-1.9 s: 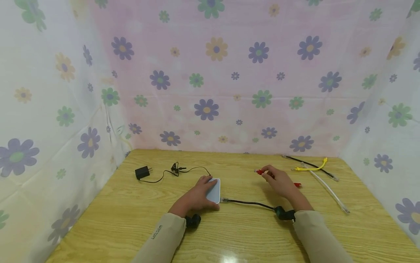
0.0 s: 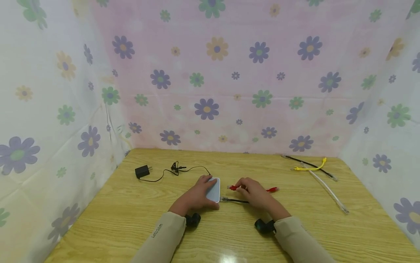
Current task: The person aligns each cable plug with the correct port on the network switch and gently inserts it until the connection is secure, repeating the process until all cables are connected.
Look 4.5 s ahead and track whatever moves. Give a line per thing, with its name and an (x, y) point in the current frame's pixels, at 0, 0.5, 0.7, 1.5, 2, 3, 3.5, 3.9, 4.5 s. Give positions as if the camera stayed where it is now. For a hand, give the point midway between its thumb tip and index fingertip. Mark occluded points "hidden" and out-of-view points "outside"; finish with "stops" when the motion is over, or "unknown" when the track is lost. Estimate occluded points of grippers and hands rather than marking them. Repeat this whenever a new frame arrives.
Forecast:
red ethernet cable: (254, 190) (252, 192) (251, 193) (248, 194) stops
right hand: (231, 189) (229, 192) (228, 193) (224, 195) stops

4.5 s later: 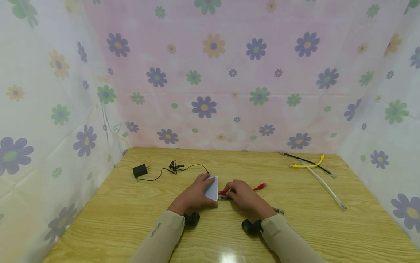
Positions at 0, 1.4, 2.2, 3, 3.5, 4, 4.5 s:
right hand: (221, 193) (219, 193) (235, 185) (256, 172) (267, 166) (276, 164) (285, 164)

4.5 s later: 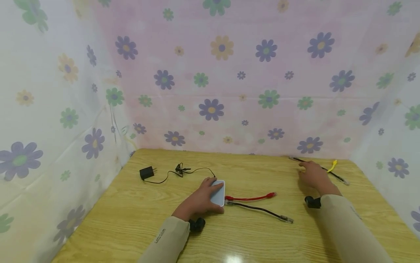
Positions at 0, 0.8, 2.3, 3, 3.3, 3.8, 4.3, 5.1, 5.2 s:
yellow ethernet cable: (327, 172) (325, 171) (319, 166) (305, 173) (295, 174) (285, 177) (279, 178) (272, 178) (270, 179)
right hand: (294, 169) (302, 173) (284, 164) (268, 165) (262, 168) (256, 169) (253, 169) (249, 170) (248, 171)

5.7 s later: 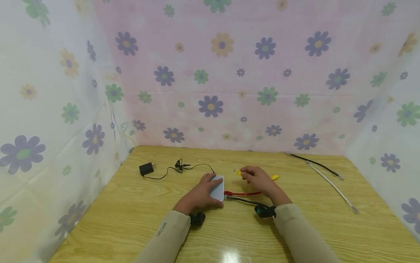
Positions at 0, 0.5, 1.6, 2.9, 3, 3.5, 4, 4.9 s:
yellow ethernet cable: (258, 178) (254, 182) (254, 185) (251, 188) stops
right hand: (236, 172) (232, 177) (228, 184) (226, 188) stops

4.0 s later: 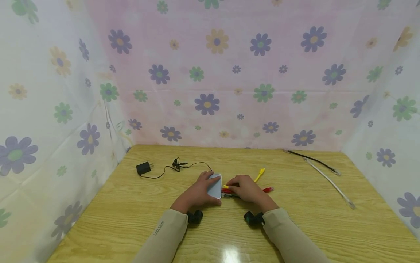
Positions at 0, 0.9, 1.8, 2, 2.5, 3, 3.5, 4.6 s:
right hand: (222, 187) (222, 186) (222, 186) (222, 186) (228, 183) (240, 178) (254, 172) (280, 165)

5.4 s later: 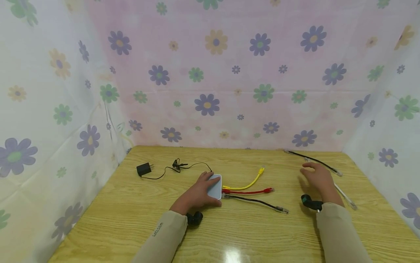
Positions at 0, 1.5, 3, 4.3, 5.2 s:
white ethernet cable: (335, 184) (335, 185) (319, 186) (304, 178) (291, 177)
right hand: (296, 167) (304, 169) (287, 171) (272, 168) (260, 173)

